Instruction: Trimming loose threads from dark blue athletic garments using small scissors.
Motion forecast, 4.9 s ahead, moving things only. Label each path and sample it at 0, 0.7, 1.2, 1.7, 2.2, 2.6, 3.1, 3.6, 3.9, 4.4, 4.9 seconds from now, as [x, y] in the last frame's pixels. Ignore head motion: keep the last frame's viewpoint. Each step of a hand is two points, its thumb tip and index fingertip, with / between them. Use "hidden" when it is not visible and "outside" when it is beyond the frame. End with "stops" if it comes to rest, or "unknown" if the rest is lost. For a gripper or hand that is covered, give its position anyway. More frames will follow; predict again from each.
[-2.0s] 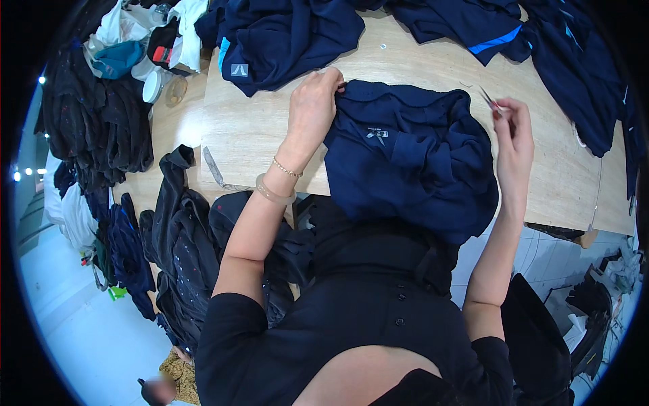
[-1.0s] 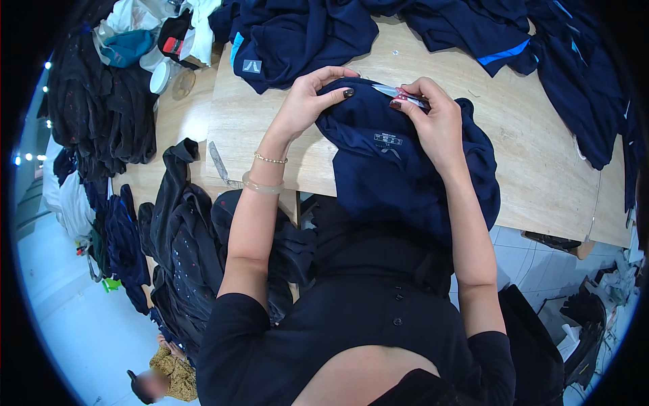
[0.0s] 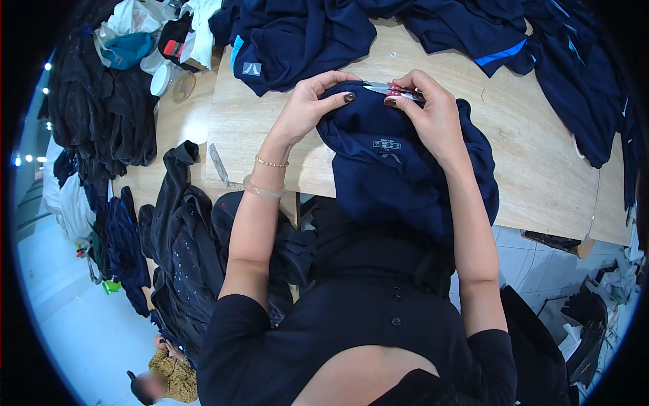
navy athletic pants with blue stripe: [411, 164] [412, 166] [404, 167] [404, 167] [391, 171] [391, 171] [396, 187] [422, 156] [425, 154] [401, 166] [401, 168]
red-handled thread snips: [392, 90] [393, 89] [419, 71] [382, 107] [375, 100] [373, 105] [363, 130] [348, 135] [369, 113] [361, 86] [353, 98]
left hand: [352, 97]/[357, 82] [353, 97]/[357, 82] [285, 70]/[300, 72] [302, 114]/[308, 117] [321, 120]/[323, 120] [343, 122]/[341, 113] [319, 119]/[322, 118] [319, 120]/[324, 120] [321, 112]/[321, 112] [334, 113]/[325, 97] [322, 115]/[326, 103]
right hand: [392, 97]/[401, 91] [391, 96]/[400, 89] [419, 83]/[419, 75] [373, 111]/[374, 110] [356, 109]/[356, 107] [358, 113]/[356, 116] [368, 120]/[364, 143] [349, 124]/[346, 143] [366, 108]/[360, 125] [356, 98]/[361, 80] [355, 109]/[345, 91]

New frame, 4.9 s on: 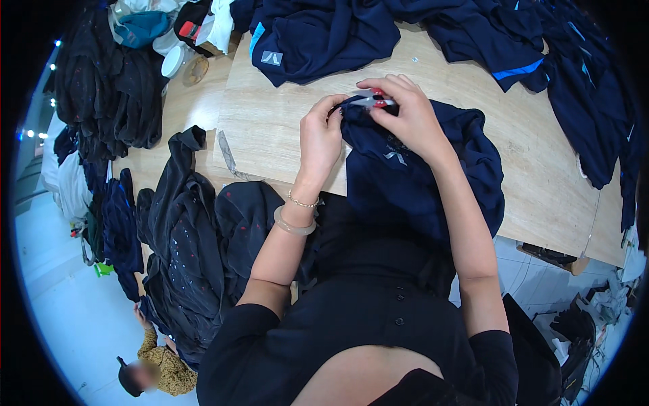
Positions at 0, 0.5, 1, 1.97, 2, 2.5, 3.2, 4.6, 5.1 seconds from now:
navy athletic pants with blue stripe: [418, 173] [420, 172] [424, 171] [421, 172] [421, 172] [423, 168] [434, 171] [431, 162] [439, 171]
red-handled thread snips: [373, 98] [385, 91] [410, 95] [369, 97] [369, 94] [463, 117] [550, 184] [532, 133] [550, 154]
left hand: [338, 112]/[344, 100] [353, 115]/[358, 102] [353, 95]/[354, 91] [338, 90]/[343, 87] [326, 87]/[331, 81] [333, 107]/[344, 114] [355, 123]/[352, 119] [306, 84]/[316, 80] [298, 74]/[304, 93]
right hand: [374, 109]/[366, 91] [377, 99]/[376, 91] [409, 97]/[414, 89] [378, 105]/[378, 92] [379, 102]/[381, 89] [457, 125]/[451, 129] [538, 174]/[529, 168] [522, 130]/[518, 125] [536, 139]/[533, 143]

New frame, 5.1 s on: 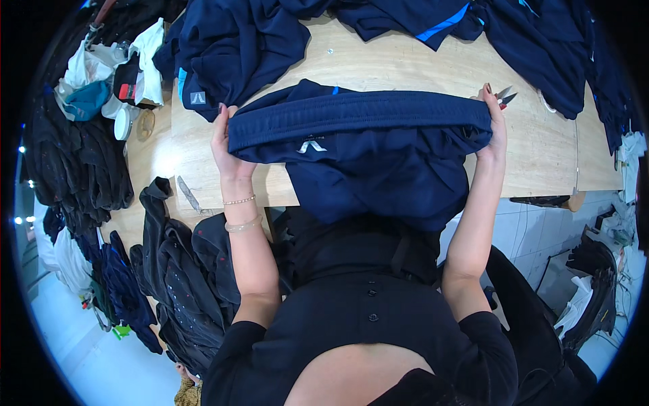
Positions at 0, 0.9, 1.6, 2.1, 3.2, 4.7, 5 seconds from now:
navy athletic pants with blue stripe: [373, 157] [369, 156] [374, 157] [371, 148] [374, 151] [392, 135] [369, 125]
red-handled thread snips: [503, 99] [471, 98] [465, 106] [471, 80] [475, 152] [427, 154] [430, 151]
left hand: [222, 107]/[231, 123] [247, 114]/[260, 107] [249, 112]/[261, 106] [252, 105]/[252, 99] [254, 139]/[251, 119] [382, 126]/[393, 135] [380, 130]/[391, 134]
right hand: [484, 88]/[482, 94] [458, 106]/[450, 102] [453, 123]/[448, 115] [448, 102]/[452, 94] [463, 139]/[458, 127] [414, 133]/[414, 126] [420, 153]/[426, 136]

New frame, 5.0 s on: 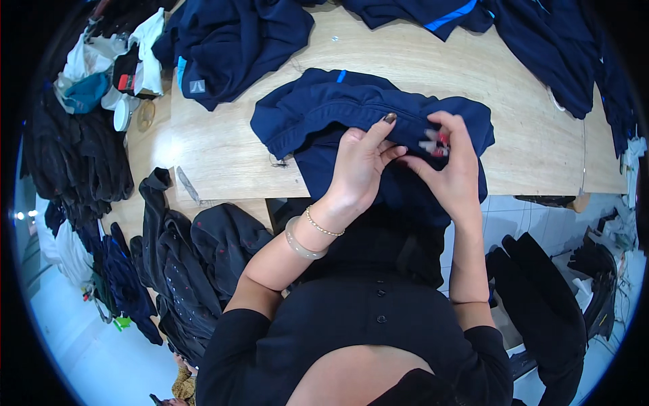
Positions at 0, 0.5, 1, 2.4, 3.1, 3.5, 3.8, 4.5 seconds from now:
navy athletic pants with blue stripe: [375, 114] [384, 141] [386, 122] [435, 11] [382, 103] [380, 109] [382, 115] [408, 127]
red-handled thread snips: [438, 143] [511, 145] [444, 141] hidden [530, 131] stops
left hand: [387, 119]/[398, 124] [262, 102]/[285, 92] [294, 121]/[328, 99] [93, 120]/[96, 92] [246, 98]/[251, 99] [236, 105]/[244, 104] [244, 115]/[247, 113] [418, 119]/[424, 114]
right hand: [428, 145]/[434, 128] [500, 139]/[502, 128] [429, 132]/[400, 128] unknown

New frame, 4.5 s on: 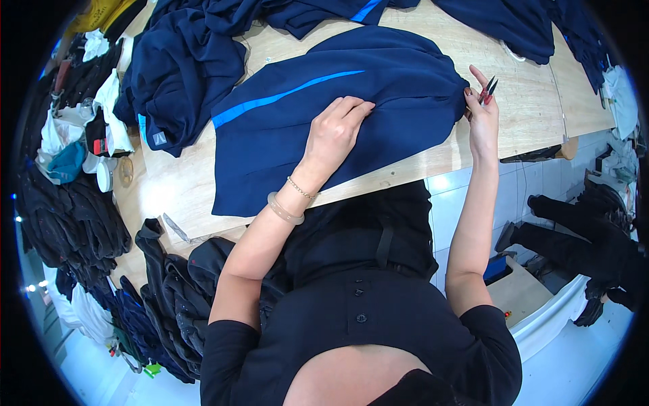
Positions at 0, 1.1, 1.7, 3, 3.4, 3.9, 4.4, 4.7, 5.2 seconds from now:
navy athletic pants with blue stripe: [360, 124] [367, 118] [370, 124] [318, 126] [319, 126] [328, 125] stops
red-handled thread snips: [488, 92] [475, 86] [434, 93] [407, 80] [422, 73] [423, 63] [297, 145] [318, 99] [300, 128]
left hand: [365, 114]/[370, 108] [362, 112]/[364, 106] [369, 113]/[370, 107] [192, 131]/[203, 126] [208, 129]/[215, 131] [270, 140]/[270, 131] [302, 148]/[285, 112] stops
right hand: [467, 92]/[469, 70] [466, 84]/[473, 79] [433, 104]/[435, 90] [405, 91]/[405, 82] [421, 76]/[417, 75] [423, 70]/[421, 64] [306, 131]/[292, 127] [311, 101]/[308, 100] [305, 125]/[297, 122]

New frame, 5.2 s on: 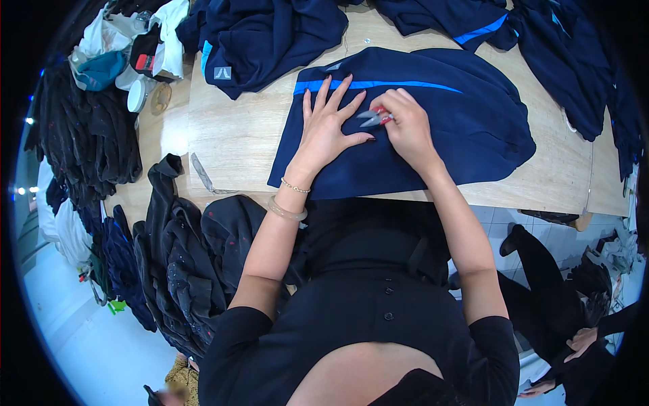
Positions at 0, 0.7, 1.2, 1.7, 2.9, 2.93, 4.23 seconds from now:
navy athletic pants with blue stripe: [401, 124] [401, 124] [401, 124] [400, 125] [429, 121] [443, 117] [450, 117]
red-handled thread snips: [377, 118] [378, 113] [414, 97] [416, 77] [512, 83] [555, 85] [545, 165]
left hand: [369, 138]/[365, 97] [366, 137]/[365, 98] [368, 127]/[367, 114] [358, 119]/[357, 116] [385, 122]/[388, 86] [383, 123]/[388, 87] [365, 138]/[373, 118]
right hand: [383, 116]/[377, 110] [384, 114]/[377, 108] [393, 94]/[393, 94] [419, 84]/[414, 84] [467, 62]/[465, 51] [511, 67]/[507, 58] [528, 161]/[528, 157]

